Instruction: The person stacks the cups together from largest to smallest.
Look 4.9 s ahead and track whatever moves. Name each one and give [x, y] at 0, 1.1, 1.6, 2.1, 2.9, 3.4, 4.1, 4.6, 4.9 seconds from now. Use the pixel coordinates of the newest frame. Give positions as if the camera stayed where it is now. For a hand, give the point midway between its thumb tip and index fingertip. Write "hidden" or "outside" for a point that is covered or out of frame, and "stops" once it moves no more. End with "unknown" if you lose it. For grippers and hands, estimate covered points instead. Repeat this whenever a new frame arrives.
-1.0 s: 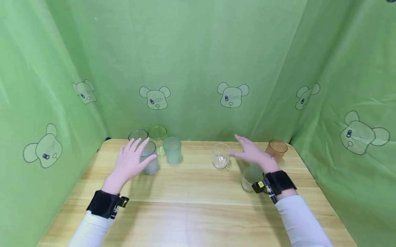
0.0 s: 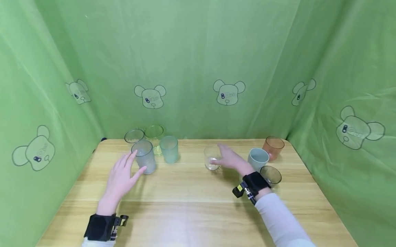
clear glass cup: [213, 158] [204, 175] stops
transparent gray cup: [136, 139] [136, 139] [136, 139] [136, 139] [137, 139] [136, 138] [128, 122] [159, 122] [184, 136]
left hand: [151, 158] [158, 165] [152, 151] [147, 132] [147, 133] [145, 134] [137, 110] [168, 111] [194, 126]
right hand: [223, 152] [213, 170] stops

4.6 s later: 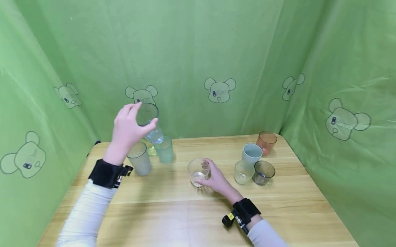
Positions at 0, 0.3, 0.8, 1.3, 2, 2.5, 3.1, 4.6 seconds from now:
transparent gray cup: [150, 123] [176, 135] [196, 158] [199, 167] [199, 167] stops
transparent yellow-green cup: [151, 148] [151, 148] [151, 148] [151, 148] [151, 148] [150, 143] [150, 140] [151, 119]
left hand: [159, 111] [186, 125] [207, 147] [211, 158] [206, 155] [176, 126] [164, 127] [160, 109]

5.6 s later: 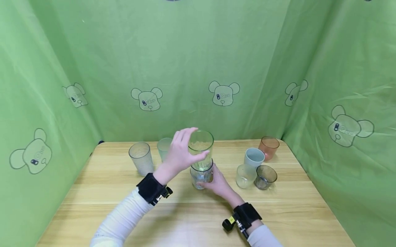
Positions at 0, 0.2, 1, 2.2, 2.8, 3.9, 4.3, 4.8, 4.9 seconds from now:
transparent yellow-green cup: [201, 149] [202, 154] [202, 160] stops
frosted gray-blue cup: [142, 158] [142, 158] [142, 158] [143, 158] [143, 159] [162, 148] [177, 131] [198, 132] [201, 136]
left hand: [212, 140] [214, 146] [209, 149] [153, 146] [152, 148] [171, 134] [188, 117] [209, 120] [213, 123]

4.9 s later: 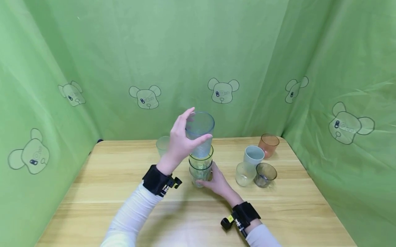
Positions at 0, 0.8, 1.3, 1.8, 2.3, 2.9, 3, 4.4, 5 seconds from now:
frosted gray-blue cup: [200, 134] [202, 148] [201, 152] stops
frosted teal cup: [163, 145] [163, 145] [163, 145] [163, 145] [167, 150] [166, 150] [165, 150] [182, 116] [199, 128]
left hand: [212, 122] [214, 137] [198, 131] [178, 134] [175, 142] [175, 143] [175, 143] [190, 110] [206, 123]

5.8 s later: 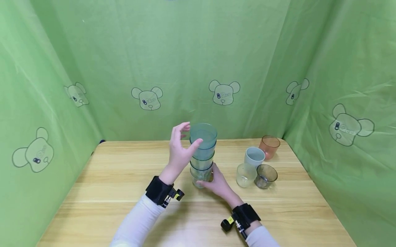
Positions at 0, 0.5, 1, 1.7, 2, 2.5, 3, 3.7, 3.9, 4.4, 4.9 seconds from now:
transparent orange cup: [269, 147] [269, 147] [269, 147] [269, 147] [269, 147] [269, 147] [268, 146] [270, 147] [271, 145] [272, 130] [249, 116]
left hand: [204, 131] [197, 146] [200, 156] [211, 168] stops
right hand: [212, 170] [211, 169] [220, 166] [247, 155] [260, 148] [281, 135] [279, 139] [281, 140] [283, 137] [284, 123] [262, 107]

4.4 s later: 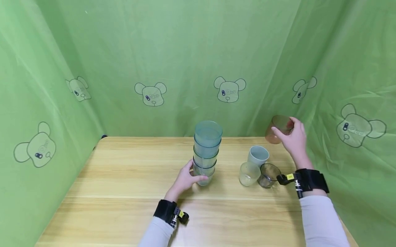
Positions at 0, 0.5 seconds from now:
transparent orange cup: [279, 129] [257, 115]
right hand: [290, 122] [269, 105]

